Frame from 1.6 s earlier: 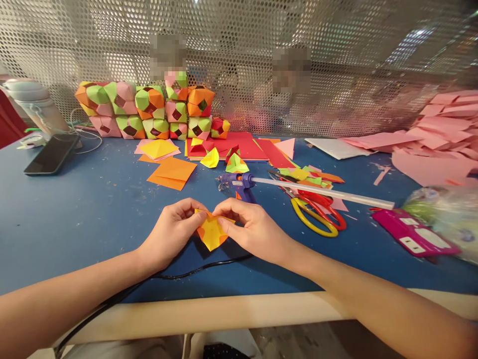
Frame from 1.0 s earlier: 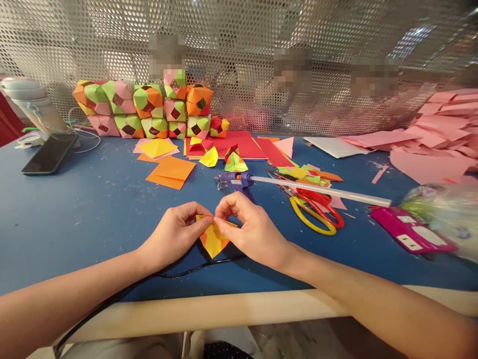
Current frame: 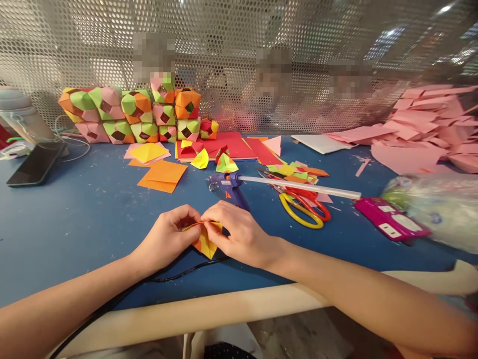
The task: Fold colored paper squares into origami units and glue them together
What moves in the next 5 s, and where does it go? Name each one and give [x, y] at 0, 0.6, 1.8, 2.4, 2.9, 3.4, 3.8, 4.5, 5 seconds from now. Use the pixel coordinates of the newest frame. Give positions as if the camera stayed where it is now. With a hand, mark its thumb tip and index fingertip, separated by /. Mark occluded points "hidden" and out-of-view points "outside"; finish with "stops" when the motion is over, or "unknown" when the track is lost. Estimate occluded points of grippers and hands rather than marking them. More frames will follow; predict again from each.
orange origami unit with yellow inside: [207, 240] [207, 239] [154, 259] [105, 246] [139, 236] [187, 219] [198, 199] [201, 198] [203, 193]
blue hot glue gun: [228, 184] [228, 184] [178, 176] [93, 176] stops
left hand: [201, 228]/[203, 229] [203, 224]/[205, 227] [148, 246]/[161, 245] [98, 240]/[109, 231] [129, 233]/[137, 220] [186, 209]/[189, 218] [200, 191]/[202, 198] [204, 195]/[207, 196] [202, 186]/[211, 191]
right hand: [211, 225]/[204, 229] [214, 222]/[208, 224] [172, 196]/[176, 196] [81, 191]/[101, 191] [128, 195]/[136, 209] [187, 203]/[188, 209] [199, 195]/[198, 192] [207, 194]/[207, 194] [209, 191]/[210, 190]

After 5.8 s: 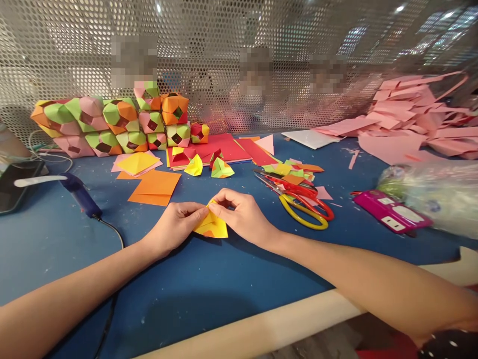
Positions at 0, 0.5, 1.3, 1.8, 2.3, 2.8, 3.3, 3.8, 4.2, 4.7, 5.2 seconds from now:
orange origami unit with yellow inside: [212, 222] [210, 219] [207, 228] [201, 209] [196, 202] [196, 195] [198, 207] [201, 209] [204, 212] [202, 215] [204, 211]
orange origami unit with green inside: [222, 170] [222, 170] [222, 170] [222, 170] [223, 169] [224, 186] [220, 203] [220, 202] [228, 198] stops
left hand: [210, 210]/[211, 224] [208, 207]/[211, 216] [209, 211]/[212, 215] [197, 205]/[202, 203] [196, 196]/[199, 192] [189, 187]/[195, 184] [199, 216]/[208, 193] [202, 215]/[208, 198] [210, 218]/[210, 210] [208, 222]/[210, 208] [210, 220]/[212, 202]
right hand: [211, 206]/[212, 210] [211, 204]/[209, 202] [211, 215]/[220, 221] [226, 180]/[221, 179] [234, 171]/[228, 168] [229, 181]/[226, 179] [243, 206]/[229, 197] [230, 206]/[213, 194] [236, 202]/[225, 191] [236, 199]/[227, 195] [236, 198]/[226, 191]

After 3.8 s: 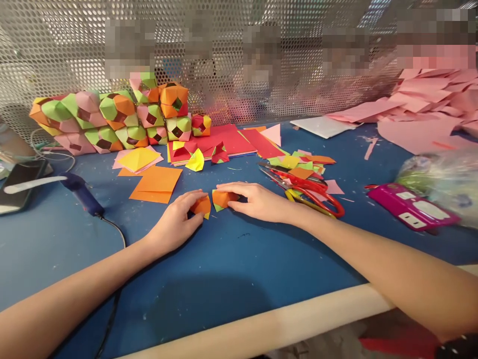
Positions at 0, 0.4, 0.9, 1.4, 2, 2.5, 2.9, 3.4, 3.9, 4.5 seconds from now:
orange origami unit with green inside: [221, 199] [228, 195] [228, 196] [228, 194] [226, 199] [224, 200] [224, 204] [224, 202] [225, 204] [225, 210]
left hand: [202, 214]/[209, 195] [210, 216]/[211, 208] [209, 220]/[210, 205] [210, 219]/[212, 199] [209, 219]/[211, 192] [209, 216]/[210, 188] [210, 220]/[212, 189] [210, 217]/[203, 192] [211, 218]/[208, 193] [195, 197]/[197, 193]
right hand: [231, 203]/[214, 191] [237, 199]/[226, 188] [237, 197]/[228, 192] [237, 196]/[227, 188] [233, 200]/[224, 191] [229, 213]/[220, 190] [230, 217]/[219, 192] [230, 213]/[222, 190] [229, 213]/[223, 189] [216, 173]/[196, 170]

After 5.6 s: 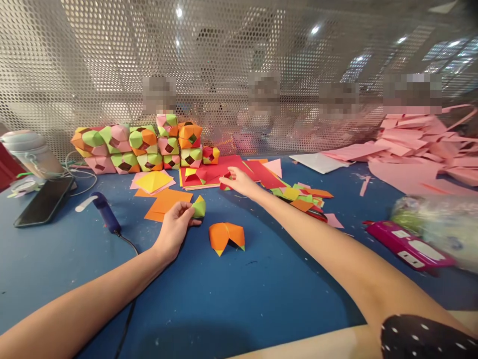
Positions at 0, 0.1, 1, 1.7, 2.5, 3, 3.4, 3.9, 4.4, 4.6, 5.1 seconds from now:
green origami unit with yellow inside: [199, 207] [198, 208] [199, 207] [203, 210] [209, 215] [198, 202] [200, 206] [202, 206] stops
green origami unit with red inside: [226, 182] [225, 182] [221, 195] [229, 200] [234, 209] stops
left hand: [196, 207]/[195, 210] [196, 207]/[195, 210] [197, 207]/[196, 209] [197, 207]/[195, 203] [219, 215]/[209, 206] [201, 199]/[197, 192] [202, 202]/[200, 196] [209, 206]/[209, 196] [204, 202]/[208, 195] [208, 206]/[209, 193] [208, 206]/[208, 193]
right hand: [221, 180]/[225, 170] [220, 180]/[222, 173] [221, 203]/[218, 188] [234, 206]/[232, 196] [240, 222]/[237, 205] [242, 222]/[235, 204] [240, 224]/[234, 206] [239, 223]/[232, 204] stops

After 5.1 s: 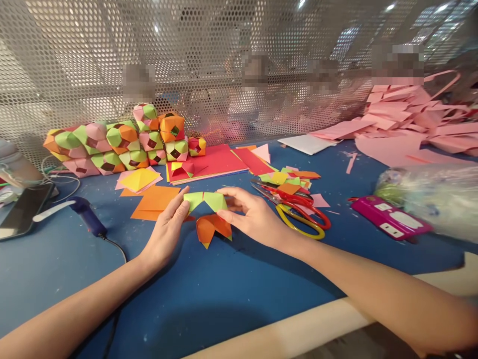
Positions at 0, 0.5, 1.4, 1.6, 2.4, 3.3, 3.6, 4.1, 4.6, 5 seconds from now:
orange origami unit with yellow inside: [205, 230] [210, 227] [194, 226] [193, 227] [193, 226] [190, 206] [189, 207] [191, 208] [196, 208] [197, 207]
orange origami unit with green inside: [223, 226] [224, 226] [200, 210] [200, 212] [200, 212] [191, 187] [190, 187] [191, 190] [194, 190] [195, 190]
green origami unit with yellow inside: [193, 201] [205, 180] [216, 187] [216, 187] [221, 194] [219, 183] stops
green origami unit with red inside: [215, 201] [228, 186] [229, 196] [230, 197] [233, 207] [230, 205] [229, 205] [226, 206] stops
left hand: [188, 202]/[189, 188] [214, 234]/[223, 216] [197, 227]/[205, 201] [191, 234]/[207, 211] [192, 234]/[203, 207] [185, 213]/[182, 178] [184, 213]/[181, 179] [186, 215]/[186, 183] [192, 217]/[184, 183] [193, 217]/[189, 187]
right hand: [220, 213]/[216, 195] [230, 190]/[228, 183] [231, 204]/[223, 180] [235, 205]/[219, 185] [236, 218]/[217, 188] [231, 221]/[221, 181] [230, 219]/[220, 180] [228, 217]/[218, 183] [224, 213]/[219, 180] [224, 213]/[219, 180]

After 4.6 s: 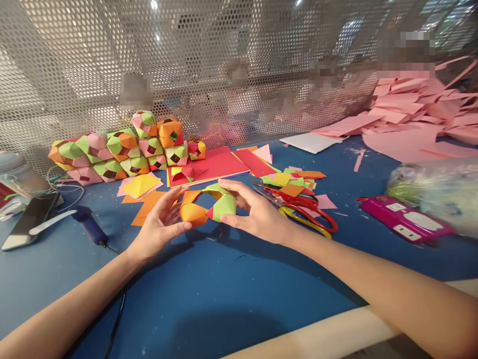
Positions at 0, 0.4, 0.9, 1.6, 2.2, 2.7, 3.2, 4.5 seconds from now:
orange origami unit with green inside: [191, 196] [193, 197] [193, 197] [191, 199] [192, 202] hidden hidden [193, 225]
green origami unit with yellow inside: [214, 189] [215, 190] [215, 191] [214, 194] [213, 197] hidden hidden [219, 224]
green origami unit with red inside: [223, 208] [222, 209] [221, 210] [222, 217] [220, 217] [214, 211] [214, 213] [218, 204]
left hand: [190, 224]/[182, 190] [191, 225]/[187, 193] [191, 226]/[191, 199] [191, 237]/[191, 206] [192, 234]/[193, 207] unknown
right hand: [222, 220]/[217, 185] [222, 219]/[216, 185] [224, 215]/[212, 186] [228, 230]/[215, 192] [226, 230]/[212, 196] [218, 222]/[209, 197] [220, 223]/[206, 199] [224, 237]/[211, 195]

